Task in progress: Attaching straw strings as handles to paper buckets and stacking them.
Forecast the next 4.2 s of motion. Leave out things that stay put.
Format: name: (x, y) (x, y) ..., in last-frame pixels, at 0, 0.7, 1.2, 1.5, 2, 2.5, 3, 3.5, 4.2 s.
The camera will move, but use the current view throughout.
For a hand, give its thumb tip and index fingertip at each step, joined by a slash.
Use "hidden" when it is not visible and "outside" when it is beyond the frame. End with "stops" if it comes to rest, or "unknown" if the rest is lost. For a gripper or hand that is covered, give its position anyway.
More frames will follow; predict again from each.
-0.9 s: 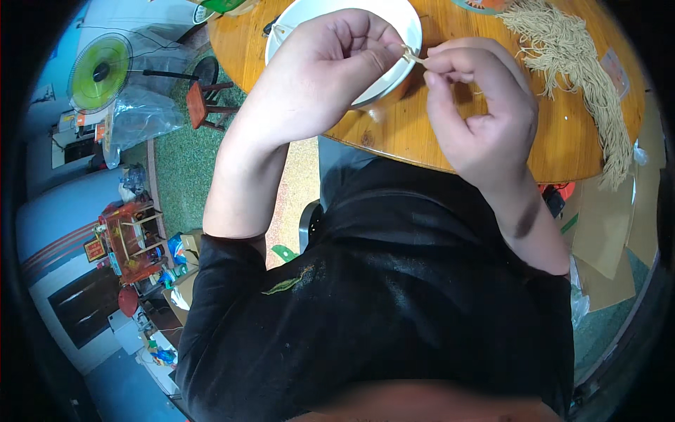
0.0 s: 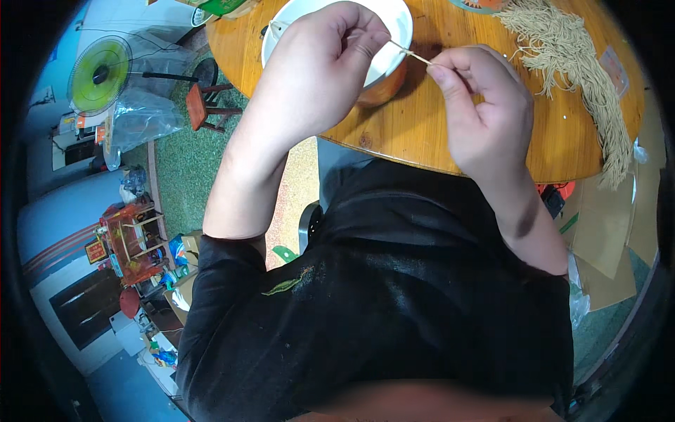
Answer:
orange paper bucket with white interior: (340, 40) (341, 32) (332, 32) (337, 52) (351, 73) (366, 84) (371, 58) (381, 39) (386, 58)
straw string handle: (412, 55) (409, 58) (400, 37) (414, 44) (435, 55) (458, 90) (464, 85) (477, 67) (484, 47)
left hand: (388, 38)/(380, 47) (376, 36)/(369, 34) (388, 38)/(367, 22) (426, 41)/(437, 27) (428, 51)/(421, 39) (440, 93)/(439, 79) (451, 75)/(442, 61) (450, 68)/(446, 53) (459, 58)/(459, 35)
right hand: (436, 66)/(441, 66) (420, 70)/(415, 72) (419, 40)/(408, 30) (411, 46)/(401, 38) (439, 80)/(423, 78) (460, 98)/(456, 92) (461, 97)/(455, 89) (476, 78)/(466, 68) (489, 59)/(479, 48)

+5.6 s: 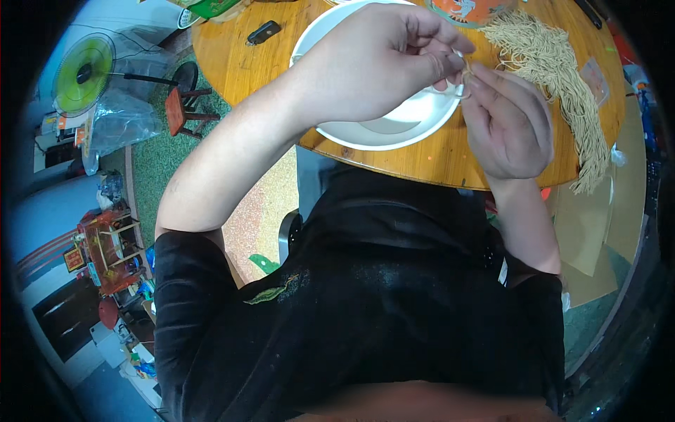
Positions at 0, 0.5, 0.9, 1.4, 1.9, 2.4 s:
orange paper bucket with white interior: (378, 76) (368, 73) (384, 84) (441, 4) hidden hidden
straw string handle: (466, 74) (455, 102) (470, 130) outside hidden hidden
left hand: (459, 64)/(463, 55) (430, 59)/(412, 68) (427, 225)/(464, 110) (370, 8)/outside unknown
right hand: (460, 81)/(469, 77) (463, 108)/(476, 110) (467, 117)/(480, 106) (453, 141)/(581, 24) unknown

